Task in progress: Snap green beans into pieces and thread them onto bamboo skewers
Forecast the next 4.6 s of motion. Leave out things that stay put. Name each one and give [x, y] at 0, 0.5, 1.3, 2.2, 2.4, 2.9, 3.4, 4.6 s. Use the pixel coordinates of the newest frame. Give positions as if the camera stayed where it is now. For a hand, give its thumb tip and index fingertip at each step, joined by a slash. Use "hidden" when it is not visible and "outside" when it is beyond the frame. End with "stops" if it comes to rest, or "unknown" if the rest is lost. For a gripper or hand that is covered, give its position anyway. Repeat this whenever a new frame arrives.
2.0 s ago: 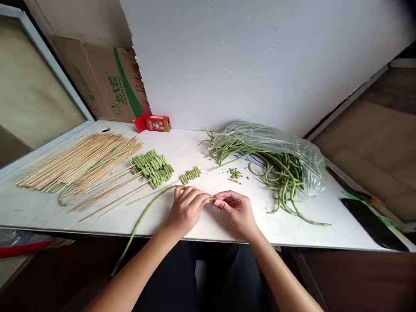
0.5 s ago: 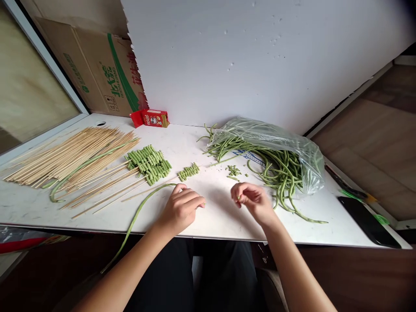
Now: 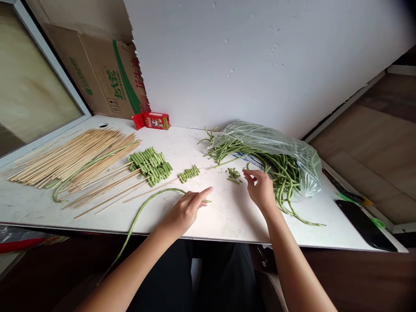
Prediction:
long green bean: [141, 207] [143, 206] [149, 206] [149, 207] [153, 205] [157, 205] [158, 210] [160, 209]
short green bean piece: hidden hidden [214, 205] [233, 193] [225, 195] [229, 202] stops
left hand: [196, 201]/[212, 189] [199, 196]/[206, 191] [199, 200]/[205, 209] [195, 199]/[205, 204] [194, 198]/[209, 197] [201, 199]/[208, 194] [205, 201]/[208, 196] [200, 207]/[207, 218]
right hand: [244, 172]/[241, 171] [212, 194]/[211, 193] [209, 204]/[209, 207] [226, 195]/[226, 194] [222, 198]/[220, 192] [230, 190]/[224, 188] [213, 200]/[210, 200] [220, 210]/[222, 217]

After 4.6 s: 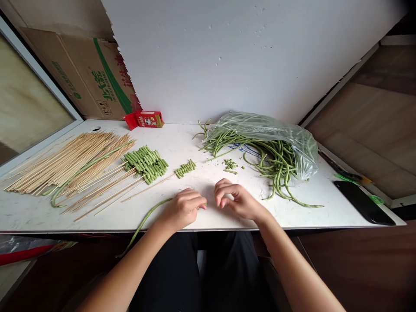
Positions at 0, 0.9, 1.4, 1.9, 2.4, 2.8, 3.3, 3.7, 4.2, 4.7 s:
long green bean: [157, 205] [159, 210] [202, 197] [202, 198] [157, 204] [176, 190] [199, 202] [182, 169] [170, 187] [167, 187]
left hand: [197, 200]/[205, 210] [201, 194]/[207, 186] [195, 194]/[203, 193] [191, 196]/[204, 204] [188, 164]/[195, 171] [206, 156]/[219, 162] [218, 181]/[222, 174] [184, 174]/[181, 174] [213, 182]/[213, 177] [213, 192]/[213, 197]
right hand: [216, 201]/[220, 208] [209, 194]/[207, 195] [201, 201]/[202, 196] [211, 195]/[207, 200] [228, 178]/[227, 178] [237, 170]/[229, 170] [237, 172]/[234, 170] [241, 170]/[238, 170] [225, 181]/[224, 179] [215, 190]/[216, 192]

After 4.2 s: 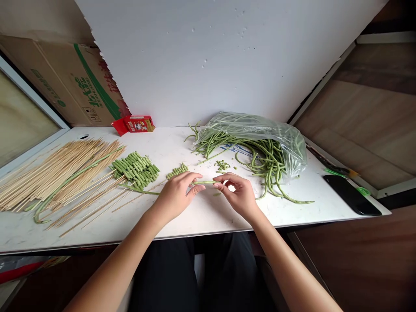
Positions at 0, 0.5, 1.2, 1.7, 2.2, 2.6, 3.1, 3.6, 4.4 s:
long green bean: [159, 193] [156, 193] [151, 189] [157, 189] [162, 188] [161, 189] [162, 189] [157, 186] [161, 191]
left hand: [203, 185]/[203, 179] [204, 195]/[204, 200] [195, 190]/[200, 189] [194, 192]/[201, 175] [198, 195]/[203, 192] [200, 196]/[202, 195] [199, 197]/[201, 202] [193, 191]/[200, 190] [197, 193]/[199, 190]
right hand: [214, 183]/[214, 181] [205, 194]/[206, 195] [218, 183]/[217, 181] [211, 191]/[208, 179] [203, 197]/[201, 195] [204, 194]/[205, 193] [206, 194]/[202, 199] [211, 189]/[212, 186] [206, 193]/[205, 189]

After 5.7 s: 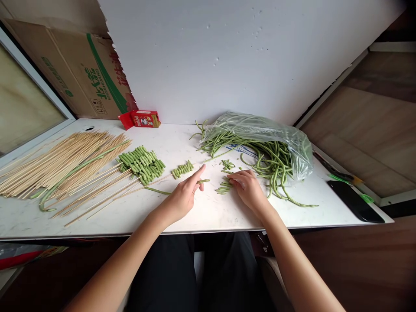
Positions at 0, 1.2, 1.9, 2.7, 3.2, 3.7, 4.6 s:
long green bean: [169, 193] [195, 191] [198, 188] [202, 192] [203, 193] [198, 191] [197, 191]
left hand: [197, 187]/[207, 166] [200, 190]/[203, 196] [202, 189]/[210, 182] [200, 190]/[207, 192] [194, 191]/[204, 196] [199, 190]/[204, 194] [197, 190]/[201, 191]
right hand: [232, 178]/[226, 177] [218, 191]/[217, 193] [227, 179]/[222, 176] [206, 198]/[206, 194] [206, 196]/[206, 195] [233, 170]/[233, 170] [238, 176]/[230, 180]

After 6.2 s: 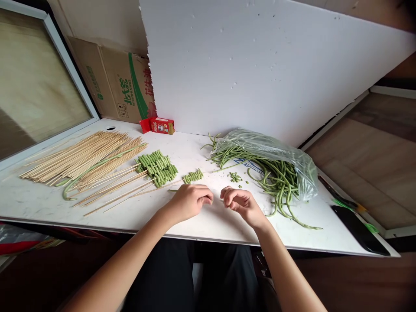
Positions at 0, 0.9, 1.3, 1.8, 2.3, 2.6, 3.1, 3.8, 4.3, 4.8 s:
long green bean: [174, 191] [204, 192] [209, 194] [210, 202] [199, 192] [206, 191] [212, 198] [215, 204] [204, 196] [206, 196]
left hand: [207, 198]/[213, 205] [208, 193]/[215, 174] [215, 197]/[217, 195] [212, 201]/[217, 206] [207, 194]/[210, 196] [207, 192]/[214, 193] [214, 200]/[222, 193] [210, 200]/[217, 208] [203, 194]/[209, 199] [208, 196]/[211, 200]
right hand: [229, 204]/[228, 206] [232, 188]/[229, 189] [222, 196]/[220, 194] [219, 200]/[218, 205] [230, 194]/[229, 194] [237, 188]/[234, 189] [219, 201]/[216, 198] [219, 201]/[218, 206] [228, 197]/[226, 196] [240, 184]/[236, 186]

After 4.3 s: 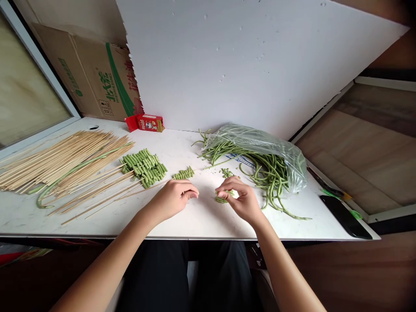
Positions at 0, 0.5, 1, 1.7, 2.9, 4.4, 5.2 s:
long green bean: [194, 194] [195, 194] [201, 191] [202, 191] [204, 194] [213, 201] [195, 194]
short green bean piece: [216, 203] [216, 203] [216, 203] [215, 212] hidden hidden [221, 205]
left hand: [193, 191]/[199, 197] [198, 193]/[201, 197] [198, 191]/[208, 191] [199, 192]/[206, 189] [203, 196]/[207, 195] [209, 202]/[209, 211] [205, 187]/[208, 194]
right hand: [218, 193]/[216, 193] [231, 179]/[228, 182] [235, 175]/[228, 180] [216, 216]/[216, 214] [211, 197]/[209, 193] [215, 198]/[214, 203] [231, 179]/[227, 177]

